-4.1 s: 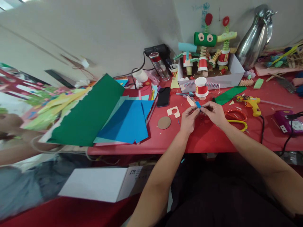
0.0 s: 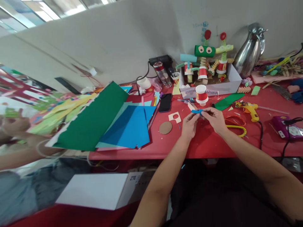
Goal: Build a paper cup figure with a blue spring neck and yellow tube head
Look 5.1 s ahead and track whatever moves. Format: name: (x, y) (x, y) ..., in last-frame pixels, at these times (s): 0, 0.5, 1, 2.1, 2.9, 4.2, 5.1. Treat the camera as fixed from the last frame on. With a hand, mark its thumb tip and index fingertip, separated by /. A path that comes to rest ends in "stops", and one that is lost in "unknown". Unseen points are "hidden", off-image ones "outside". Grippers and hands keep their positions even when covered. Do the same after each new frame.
scissors with yellow and red handles: (229, 124) (229, 124) (223, 123) (218, 122) (219, 122) (229, 121) (232, 118)
left hand: (200, 113)/(198, 111) (201, 114)/(200, 112) (192, 110)/(191, 108) (194, 111)/(192, 110) (196, 112)/(193, 112) (196, 112)/(194, 110) (202, 115)/(199, 114)
right hand: (200, 113)/(201, 112) (200, 114)/(202, 113) (233, 126)/(226, 119) (220, 128)/(218, 118) (219, 129)/(219, 118) (230, 125)/(231, 119) (202, 115)/(200, 114)

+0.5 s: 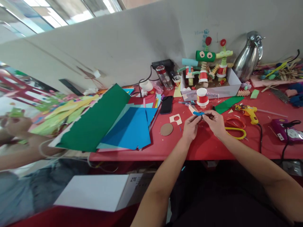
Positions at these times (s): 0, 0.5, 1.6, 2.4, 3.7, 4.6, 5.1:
blue folded paper spring: (198, 114) (192, 113) (193, 112) (193, 112) (194, 114) (199, 116) (200, 118)
scissors with yellow and red handles: (229, 126) (223, 125) (218, 124) (219, 124) (228, 123) (232, 120) (232, 120)
left hand: (202, 116)/(200, 114) (192, 112)/(192, 111) (195, 113)/(192, 113) (196, 114)/(193, 114) (197, 114)/(195, 112) (202, 117)/(200, 116) (202, 119)/(200, 118)
right hand: (201, 116)/(202, 115) (233, 128)/(226, 121) (220, 130)/(218, 120) (219, 131)/(220, 120) (230, 127)/(230, 121) (202, 117)/(201, 116) (202, 119)/(201, 117)

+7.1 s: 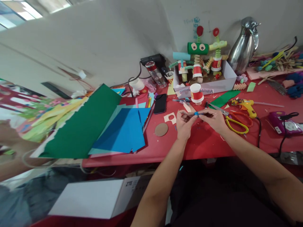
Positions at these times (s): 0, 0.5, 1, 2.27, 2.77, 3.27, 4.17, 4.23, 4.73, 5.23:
yellow hot glue gun: (246, 105) (246, 105) (246, 105) (246, 105) (247, 106) (260, 96) (223, 113) (223, 114) (220, 114) (218, 114)
left hand: (197, 116)/(188, 113) (198, 117)/(194, 109) (198, 117)/(195, 110) (198, 115)/(195, 112) (194, 113)/(193, 112) (195, 113)/(193, 114) (198, 116)/(196, 116) stops
right hand: (199, 116)/(197, 115) (199, 115)/(198, 113) (199, 114)/(199, 113) (197, 116)/(194, 113) (249, 112)/(250, 111) (249, 107)/(257, 104) (223, 118)/(224, 125) (223, 118)/(223, 124) (220, 118)/(222, 126) (216, 120)/(221, 124)

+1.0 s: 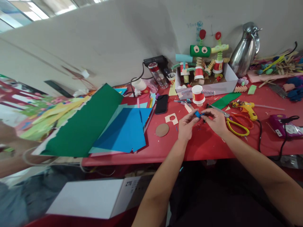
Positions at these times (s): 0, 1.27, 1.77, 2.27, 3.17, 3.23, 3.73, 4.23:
yellow hot glue gun: (247, 107) (247, 107) (247, 108) (261, 99) (224, 115) (224, 116) (221, 115) (219, 116)
left hand: (199, 118)/(196, 111) (199, 116)/(196, 113) (195, 115)/(194, 113) (196, 115)/(194, 115) (199, 118)/(197, 118) stops
right hand: (200, 115)/(200, 115) (198, 117)/(196, 114) (249, 115)/(251, 113) (250, 109)/(257, 107) (225, 120)/(225, 126) (224, 120)/(225, 126) (221, 119)/(223, 127) (217, 122)/(222, 126)

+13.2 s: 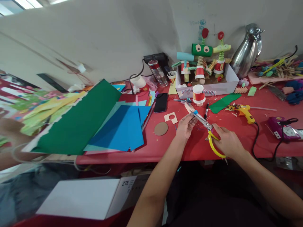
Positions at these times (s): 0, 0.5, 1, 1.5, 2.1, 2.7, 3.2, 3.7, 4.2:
scissors with yellow and red handles: (211, 129) (211, 128) (211, 128) (214, 129) (226, 120) (226, 120) (226, 120) (226, 120) (225, 126)
right hand: (211, 136)/(211, 125) (212, 135)/(213, 124) (210, 137)/(213, 125) (213, 137)/(216, 126) (212, 121)/(211, 114) (199, 117)/(195, 118) (198, 119)/(194, 118) (231, 128)/(234, 124) (228, 136)/(229, 121)

